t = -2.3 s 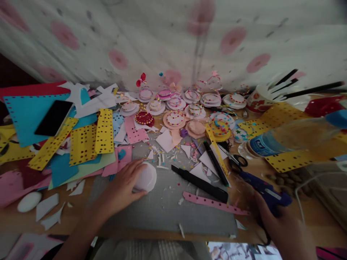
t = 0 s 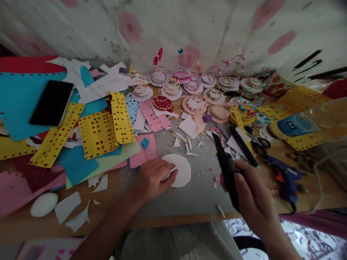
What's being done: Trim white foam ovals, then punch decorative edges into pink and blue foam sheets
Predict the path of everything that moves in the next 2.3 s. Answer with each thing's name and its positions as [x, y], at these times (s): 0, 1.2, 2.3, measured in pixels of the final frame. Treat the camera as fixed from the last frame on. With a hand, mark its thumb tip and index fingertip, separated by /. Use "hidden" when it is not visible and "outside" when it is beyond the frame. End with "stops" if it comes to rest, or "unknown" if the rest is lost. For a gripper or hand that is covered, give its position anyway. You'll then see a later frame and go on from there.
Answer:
small white foam oval: [169, 174] [174, 168] [176, 167]
black utility knife: [228, 172] [202, 186] [205, 191]
right hand: [233, 176]/[224, 165] [200, 193]/[193, 180] [202, 199]/[195, 183]

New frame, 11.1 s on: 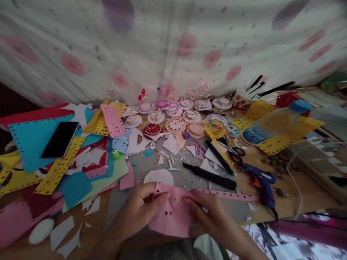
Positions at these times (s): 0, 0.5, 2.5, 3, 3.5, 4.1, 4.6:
black utility knife: [211, 177] [205, 174] [219, 180] stops
square pink foam sheet: [172, 210] [145, 205] hidden [167, 225] [161, 216] [104, 199] [149, 178]
small purple craft punch: [186, 135] [186, 135] [186, 135] [195, 136] [198, 224] [162, 230] [196, 170]
right hand: [188, 198]/[192, 213] [212, 178]/[209, 171] [206, 155]/[199, 148] [193, 138]/[189, 132] [201, 224]/[193, 222] [165, 232]/[158, 225] [196, 174]/[196, 166]

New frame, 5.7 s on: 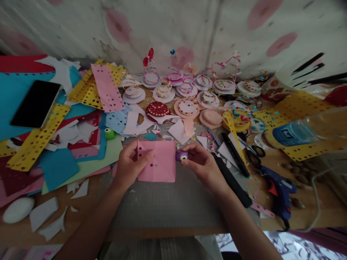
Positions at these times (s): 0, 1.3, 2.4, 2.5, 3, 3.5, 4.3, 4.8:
square pink foam sheet: [157, 161] [158, 164] [159, 166] stops
left hand: [154, 152]/[150, 145] [156, 156]/[153, 148] [161, 157]/[162, 155] [160, 158]/[162, 156] [160, 160]/[164, 160] stops
right hand: [182, 162]/[184, 151] [181, 159]/[183, 151] [178, 173]/[179, 151] [176, 175]/[176, 155] [177, 176]/[177, 156] [177, 171]/[176, 156] stops

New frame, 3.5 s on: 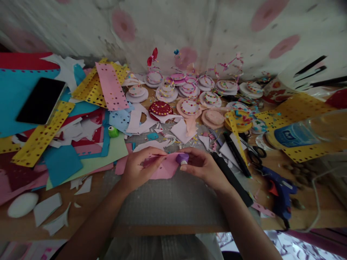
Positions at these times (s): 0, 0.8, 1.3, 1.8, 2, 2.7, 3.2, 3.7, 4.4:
left hand: [162, 157]/[166, 156] [162, 157]/[167, 156] [163, 157]/[168, 157] [164, 156]/[167, 155] [161, 153]/[162, 151] [163, 155]/[164, 153] [162, 155]/[164, 153] [161, 154]/[163, 151] [161, 153]/[162, 149]
right hand: [180, 169]/[179, 154] [179, 169]/[177, 155] [179, 167]/[178, 155] [180, 165]/[179, 153] [180, 167]/[178, 154] [177, 171]/[177, 158] [178, 171]/[177, 158] [174, 175]/[175, 160] [174, 171]/[173, 159]

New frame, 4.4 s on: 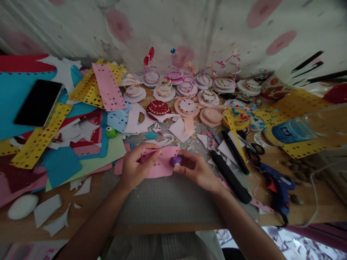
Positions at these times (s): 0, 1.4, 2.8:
square pink foam sheet: [159, 162] [157, 159] [154, 155]
small purple craft punch: [176, 161] [173, 167] [172, 169]
left hand: [159, 152]/[160, 149] [155, 149]/[154, 144] [154, 148]/[148, 141]
right hand: [172, 169]/[172, 158] [168, 177]/[169, 164] [166, 180]/[167, 165]

